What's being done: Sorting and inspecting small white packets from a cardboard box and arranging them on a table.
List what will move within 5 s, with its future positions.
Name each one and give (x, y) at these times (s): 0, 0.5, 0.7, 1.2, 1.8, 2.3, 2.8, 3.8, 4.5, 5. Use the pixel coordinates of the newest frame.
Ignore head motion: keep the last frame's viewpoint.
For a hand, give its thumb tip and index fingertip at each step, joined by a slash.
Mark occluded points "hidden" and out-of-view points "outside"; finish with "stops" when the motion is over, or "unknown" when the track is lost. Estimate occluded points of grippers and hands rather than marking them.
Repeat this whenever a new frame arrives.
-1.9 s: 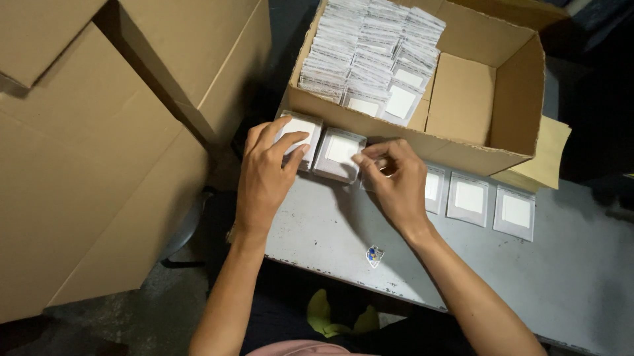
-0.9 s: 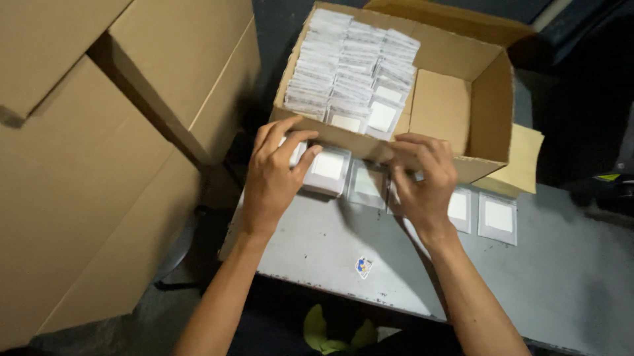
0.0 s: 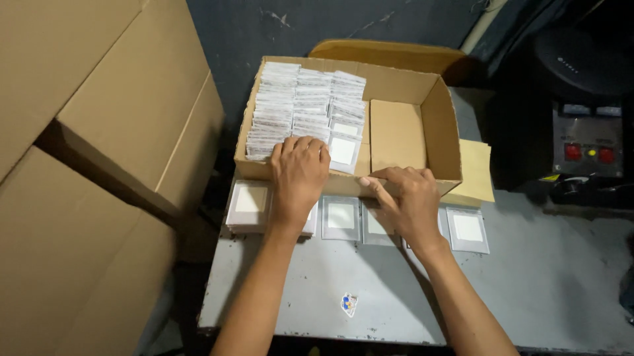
small white packet: (342, 151) (342, 151) (342, 151) (337, 147) (376, 147) (386, 188) (387, 187) (386, 192) (406, 178) (403, 191)
left hand: (325, 147)/(323, 151) (321, 148)/(319, 155) (322, 149)/(318, 156) (322, 148)/(318, 152) (366, 158)/(352, 134) (393, 181)/(382, 178) (385, 171)/(382, 174) (383, 179)/(373, 181) (395, 199)/(388, 179) (393, 193)/(379, 193)
right hand: (365, 181)/(370, 181) (368, 148)/(370, 133) (357, 155)/(355, 145) (346, 152)/(340, 136) (389, 159)/(394, 137) (404, 175)/(411, 148) (405, 172)/(405, 170) (395, 179)/(397, 175) (411, 170)/(417, 168) (397, 183)/(404, 181)

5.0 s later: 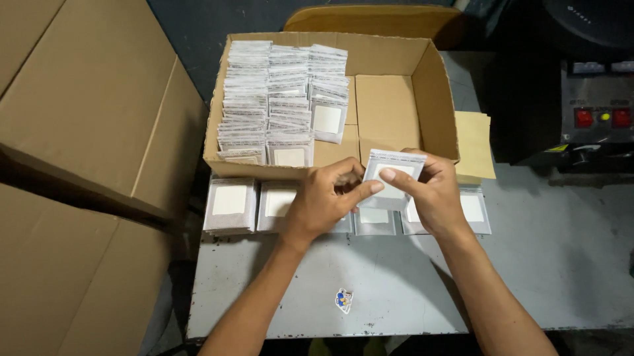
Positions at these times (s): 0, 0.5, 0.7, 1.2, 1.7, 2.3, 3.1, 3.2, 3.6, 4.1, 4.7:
small white packet: (392, 180) (387, 170) (386, 174) (392, 165) (389, 182) (390, 165) (370, 159) (370, 156) (373, 160) (378, 175) (374, 154)
left hand: (378, 187)/(363, 188) (372, 172)/(361, 179) (373, 169)/(364, 161) (374, 177)/(366, 153) (376, 188)/(364, 196) (365, 164)/(365, 168) (371, 175)/(341, 122) (372, 178)/(344, 124) (363, 176)/(349, 135) (366, 168)/(362, 174) (369, 171)/(357, 162)
right hand: (384, 174)/(391, 170) (371, 182)/(384, 164) (369, 182)/(379, 168) (394, 169)/(407, 142) (406, 151)/(402, 170) (390, 178)/(405, 161) (372, 180)/(380, 163) (380, 175)/(387, 159) (394, 163)/(389, 152) (380, 175)/(386, 156) (387, 163)/(393, 152)

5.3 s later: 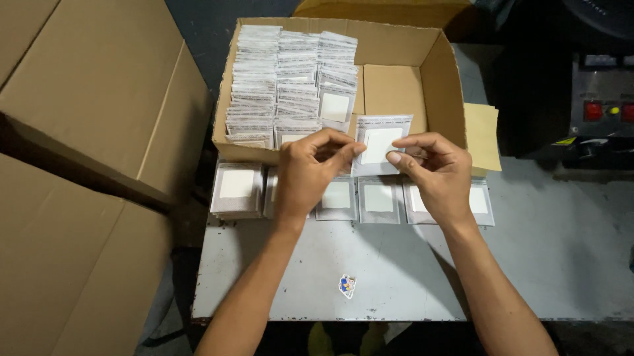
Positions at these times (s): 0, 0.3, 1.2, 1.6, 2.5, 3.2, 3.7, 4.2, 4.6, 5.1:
small white packet: (381, 145) (372, 149) (287, 198) (280, 195) (277, 201) (295, 210) stops
left hand: (361, 144)/(358, 147) (300, 122)/(295, 121) (233, 197)/(229, 182) (245, 198)/(238, 185) (249, 196)/(243, 187) (303, 152)/(299, 139) (324, 126)/(313, 118) (324, 128)/(310, 117) (320, 131)/(306, 126) (318, 132)/(302, 130)
right hand: (390, 155)/(399, 141) (380, 164)/(390, 149) (303, 212)/(296, 191) (296, 213)/(297, 191) (286, 234)/(286, 213) (375, 160)/(370, 154) (379, 152)/(387, 166) (375, 154)/(382, 160) (353, 120)/(355, 116) (346, 105)/(353, 103)

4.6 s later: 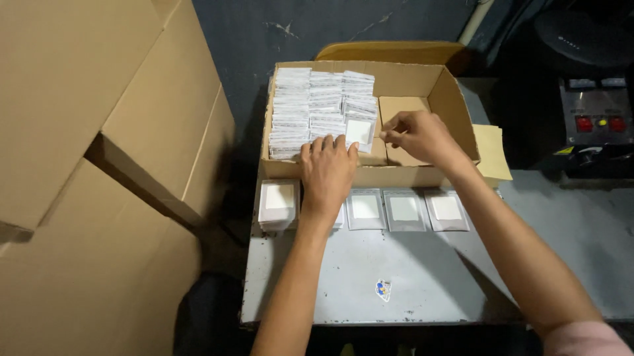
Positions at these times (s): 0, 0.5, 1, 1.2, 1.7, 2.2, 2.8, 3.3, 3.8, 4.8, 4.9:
small white packet: (359, 133) (359, 133) (386, 117) (392, 144) (412, 173) (419, 174) (427, 180) (430, 176) (422, 171) (422, 169) (427, 161)
left hand: (358, 144)/(343, 142) (357, 145)/(341, 145) (352, 137)/(351, 121) (379, 129)/(366, 112) (418, 159)/(408, 147) (420, 171)/(409, 169) (425, 176)/(419, 166) (421, 167)/(419, 171) (409, 160)/(410, 166) (414, 155)/(411, 158) (429, 162)/(418, 158)
right hand: (384, 135)/(385, 132) (372, 127)/(378, 126) (405, 112)/(411, 103) (409, 137)/(415, 127) (423, 163)/(425, 161) (428, 163)/(428, 159) (433, 160)/(435, 154) (430, 164)/(431, 157) (443, 149)/(437, 156) (427, 174)/(431, 168) (427, 165)/(432, 159)

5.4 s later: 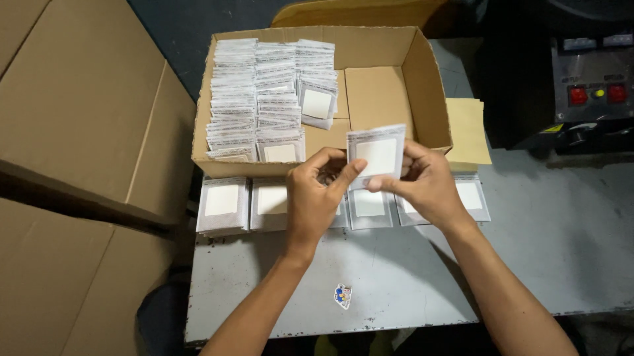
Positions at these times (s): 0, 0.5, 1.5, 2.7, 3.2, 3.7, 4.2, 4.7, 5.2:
small white packet: (375, 157) (370, 144) (374, 163) (373, 174) (379, 173) (380, 179) (371, 158) stops
left hand: (364, 160)/(354, 168) (360, 162)/(349, 154) (352, 158)/(358, 172) (347, 156)/(342, 141) (336, 147)/(332, 127) (369, 168)/(347, 133) (355, 162)/(345, 137) (358, 168)/(342, 141) (359, 172)/(349, 152)
right hand: (363, 184)/(372, 152) (383, 155)/(369, 152) (380, 169)/(387, 162) (370, 170)/(375, 140) (381, 180)/(387, 134) (374, 191)/(380, 134) (371, 178)/(377, 137) (380, 155)/(370, 141) (370, 170)/(375, 152)

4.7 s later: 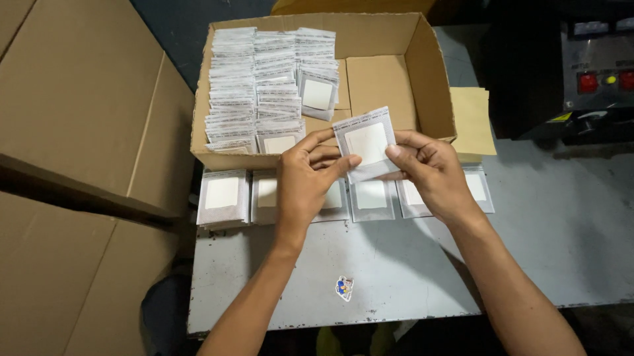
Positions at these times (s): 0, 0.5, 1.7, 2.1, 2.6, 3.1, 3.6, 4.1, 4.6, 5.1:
small white packet: (367, 144) (369, 147) (375, 143) (371, 138) (330, 174) (261, 203) (255, 203) (243, 209) (246, 209) (247, 213)
left hand: (360, 159)/(343, 132) (360, 164)/(350, 143) (340, 164)/(336, 141) (252, 127)/(249, 126) (202, 199)/(197, 191) (224, 210)/(215, 206) (226, 209)/(217, 203) (220, 210)/(214, 202) (222, 210)/(217, 203) (214, 197)/(204, 184)
right hand: (383, 146)/(373, 132) (372, 162)/(377, 143) (384, 151)/(391, 144) (385, 146)/(399, 127) (348, 178)/(351, 166) (279, 200)/(278, 189) (269, 203)/(277, 186) (252, 235)/(248, 217) (259, 229)/(254, 216) (344, 148)/(339, 145)

